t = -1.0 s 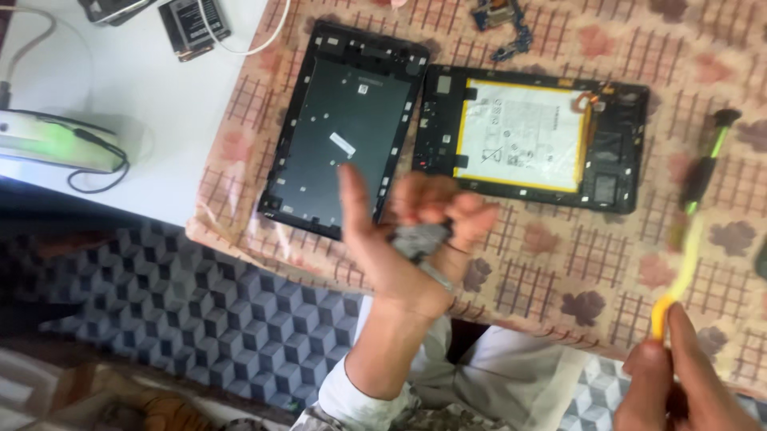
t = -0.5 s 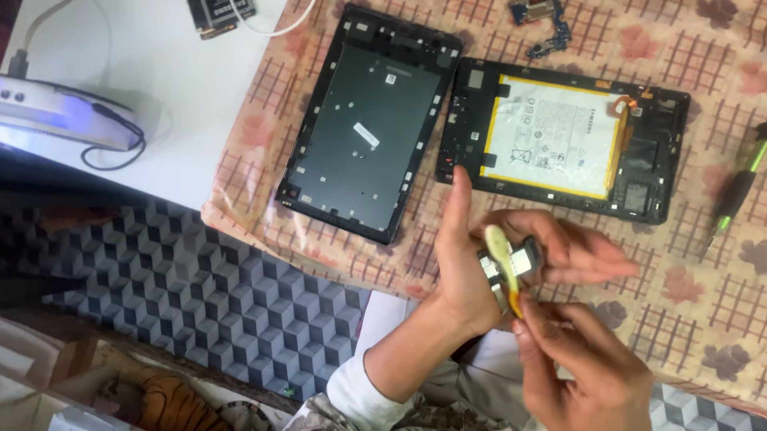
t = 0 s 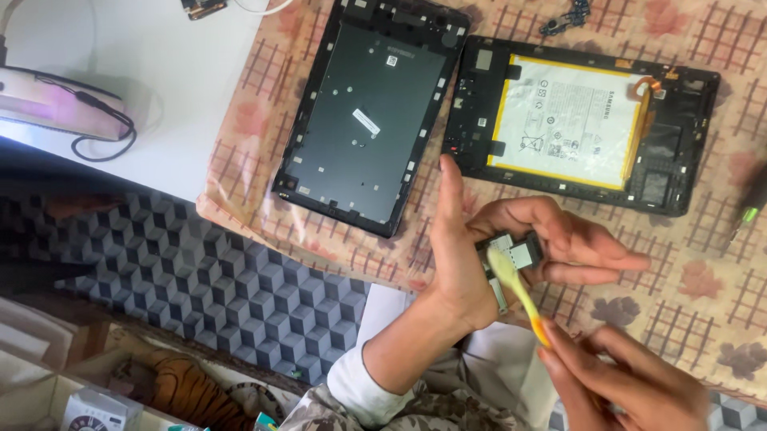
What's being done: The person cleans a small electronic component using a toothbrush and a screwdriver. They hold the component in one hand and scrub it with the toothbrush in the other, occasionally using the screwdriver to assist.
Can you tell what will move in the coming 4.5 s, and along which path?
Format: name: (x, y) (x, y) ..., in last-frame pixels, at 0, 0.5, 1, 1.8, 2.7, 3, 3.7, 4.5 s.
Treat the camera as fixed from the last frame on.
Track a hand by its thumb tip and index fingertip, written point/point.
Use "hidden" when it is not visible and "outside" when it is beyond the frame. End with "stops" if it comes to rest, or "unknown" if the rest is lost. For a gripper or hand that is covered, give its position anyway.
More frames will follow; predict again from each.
small black and silver speaker module: (509, 255) (505, 258) (505, 263) (494, 263) (503, 279) (491, 293) (507, 317) (503, 295)
yellow toothbrush: (529, 306) (543, 282) (497, 315) (494, 325) (493, 323) (508, 316) (542, 325) (531, 290)
left hand: (432, 166)/(537, 265) (433, 171)/(545, 269) (429, 177)/(586, 234) (413, 175)/(581, 220) (435, 184)/(608, 210) (417, 205)/(594, 212) (493, 317)/(600, 223) (487, 298)/(593, 211)
right hand: (539, 355)/(529, 320) (533, 341)/(529, 308) (521, 344)/(526, 306) (519, 359)/(521, 330) (516, 364)/(519, 330) (515, 359)/(522, 324) (547, 362)/(555, 329) (529, 339)/(540, 310)

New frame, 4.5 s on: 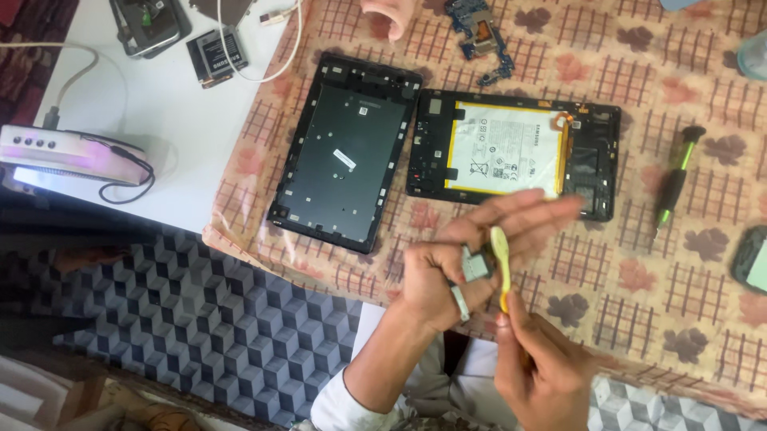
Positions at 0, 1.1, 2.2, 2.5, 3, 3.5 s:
small black and silver speaker module: (471, 266) (461, 302) (496, 246) (519, 242) (472, 240) (443, 247)
yellow toothbrush: (506, 281) (503, 330) (515, 299) (519, 292) (506, 308) (500, 332)
left hand: (457, 267)/(535, 199) (445, 291)/(479, 241) (426, 168)/(518, 216) (438, 155)/(534, 214) (390, 159)/(486, 223) (360, 173)/(454, 225)
right hand: (507, 326)/(513, 297) (504, 384)/(508, 344) (528, 364)/(520, 318) (529, 358)/(524, 311) (514, 364)/(513, 321) (513, 381)/(504, 333)

